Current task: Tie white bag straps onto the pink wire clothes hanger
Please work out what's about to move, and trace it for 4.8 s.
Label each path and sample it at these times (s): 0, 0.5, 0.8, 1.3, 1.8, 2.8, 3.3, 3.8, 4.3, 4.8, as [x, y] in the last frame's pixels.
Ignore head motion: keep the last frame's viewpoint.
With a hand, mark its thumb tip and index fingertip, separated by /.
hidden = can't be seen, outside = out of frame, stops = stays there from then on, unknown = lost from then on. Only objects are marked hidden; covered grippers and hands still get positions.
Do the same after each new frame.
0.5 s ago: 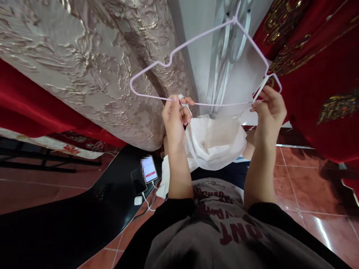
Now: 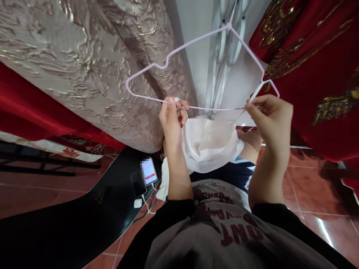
pink wire clothes hanger: [208, 72] [209, 73] [210, 72] [215, 72] [221, 74] [221, 73] [219, 72] [221, 72] [228, 74] [217, 71]
white fabric bag with straps: [209, 145] [221, 142] [214, 147] [195, 140] [210, 146] [221, 139] [211, 143] [210, 143] [210, 139] [206, 142]
left hand: [170, 92]/[177, 108] [173, 92]/[180, 110] [177, 96]/[183, 109] [124, 99]/[126, 92] [152, 73]/[167, 81] [161, 94]/[171, 106] [163, 94]/[172, 107] [177, 110]/[181, 118] [130, 76]/[146, 73] [164, 96]/[174, 103]
right hand: [245, 104]/[247, 104] [316, 102]/[317, 93] [227, 111]/[229, 102] [234, 114]/[236, 97] [235, 116]/[241, 99] [290, 87]/[295, 79] [250, 99]/[255, 89] [223, 114]/[214, 111] [225, 115]/[218, 113] [226, 115]/[223, 106]

